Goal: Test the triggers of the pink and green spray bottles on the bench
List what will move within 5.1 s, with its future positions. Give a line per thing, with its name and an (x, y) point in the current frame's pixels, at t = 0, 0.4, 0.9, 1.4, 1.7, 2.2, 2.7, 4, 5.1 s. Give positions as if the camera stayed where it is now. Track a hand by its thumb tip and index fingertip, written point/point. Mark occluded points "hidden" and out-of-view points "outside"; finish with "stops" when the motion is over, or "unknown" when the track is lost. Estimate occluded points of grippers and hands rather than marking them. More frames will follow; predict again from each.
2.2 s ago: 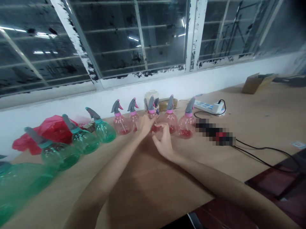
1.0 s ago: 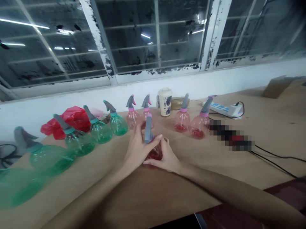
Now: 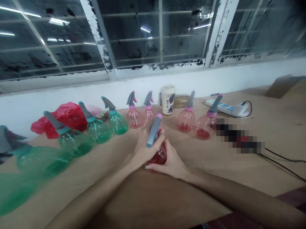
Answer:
left hand: (162, 132)/(161, 132) (163, 132)/(164, 128) (163, 132)/(164, 127) (163, 133)/(165, 129) (163, 133)/(162, 131) (164, 132)/(164, 128) stops
right hand: (147, 169)/(154, 138) (149, 167)/(155, 139) (150, 167)/(155, 138) (149, 169)/(154, 138) (150, 173)/(153, 138) (169, 146)/(167, 138) (168, 147)/(168, 146) (166, 148)/(162, 150) (164, 146)/(160, 145)

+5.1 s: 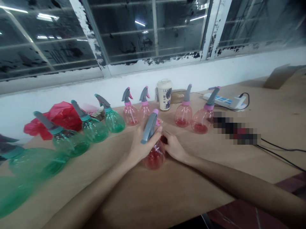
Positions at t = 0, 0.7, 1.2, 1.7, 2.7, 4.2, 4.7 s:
pink spray bottle: (153, 147) (153, 147) (154, 147) (159, 128) (161, 110) stops
pink spray bottle: (184, 111) (184, 111) (184, 111) (184, 111) (186, 109) (149, 152) (148, 150)
left hand: (160, 128)/(160, 122) (161, 129)/(159, 127) (161, 128)/(160, 121) (163, 111)/(161, 105) (169, 96)/(160, 89) (158, 133)/(155, 126) (156, 131)/(155, 130)
right hand: (161, 142)/(157, 141) (165, 143)/(160, 146) (164, 142)/(160, 144) (174, 126)/(174, 125) (185, 116)/(189, 110) (141, 168)/(150, 140) (145, 173)/(145, 141)

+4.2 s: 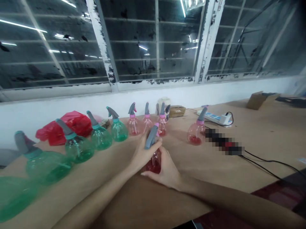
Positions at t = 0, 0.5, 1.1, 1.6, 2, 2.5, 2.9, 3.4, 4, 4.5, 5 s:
right hand: (145, 172)/(153, 147) (148, 176)/(149, 148) (149, 174)/(151, 145) stops

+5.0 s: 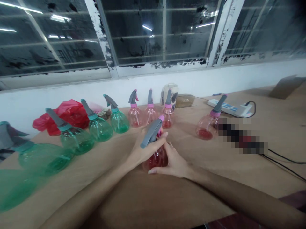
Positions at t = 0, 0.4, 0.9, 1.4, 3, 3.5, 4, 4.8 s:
pink spray bottle: (156, 151) (156, 150) (172, 141) hidden (185, 118) stops
pink spray bottle: (208, 124) (208, 124) (208, 124) (208, 124) hidden (194, 166) (157, 181) (150, 155)
left hand: (166, 134)/(163, 137) (165, 131)/(161, 129) (163, 136)/(157, 120) (150, 132)/(147, 127) (151, 138)/(152, 135) (181, 161)/(173, 137) (177, 151)/(174, 137) (161, 136)/(160, 134)
right hand: (150, 175)/(153, 137) (150, 170)/(156, 136) (164, 153)/(173, 134) unknown

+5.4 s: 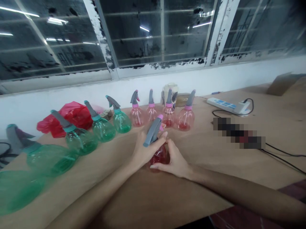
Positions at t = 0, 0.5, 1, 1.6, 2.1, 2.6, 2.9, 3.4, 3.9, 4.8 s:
left hand: (166, 133)/(165, 128) (166, 134)/(165, 127) (167, 132)/(163, 136) (166, 133)/(164, 128) (167, 133)/(165, 132) (165, 132)/(162, 134) (164, 130)/(165, 129) (164, 132)/(165, 132) (164, 133)/(163, 133) (165, 132)/(164, 130)

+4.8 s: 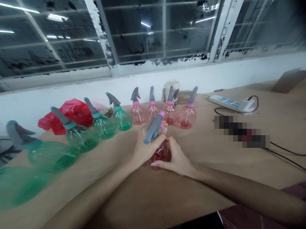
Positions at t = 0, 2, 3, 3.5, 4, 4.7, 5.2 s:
pink spray bottle: (159, 147) (218, 124) (209, 120) stops
green spray bottle: (16, 185) (16, 185) (16, 185) outside outside (159, 172) (155, 161)
left hand: (165, 130)/(164, 128) (161, 135)/(157, 128) (76, 190)/(74, 186) (29, 193)/outside outside/(9, 219) (150, 204)/(161, 159) (169, 153)/(168, 132)
right hand: (152, 166)/(159, 142) (210, 130)/(217, 118) (220, 140)/(241, 124) (180, 153)/(186, 150) (148, 173)/(153, 162) (145, 179)/(154, 157) (145, 168)/(150, 156)

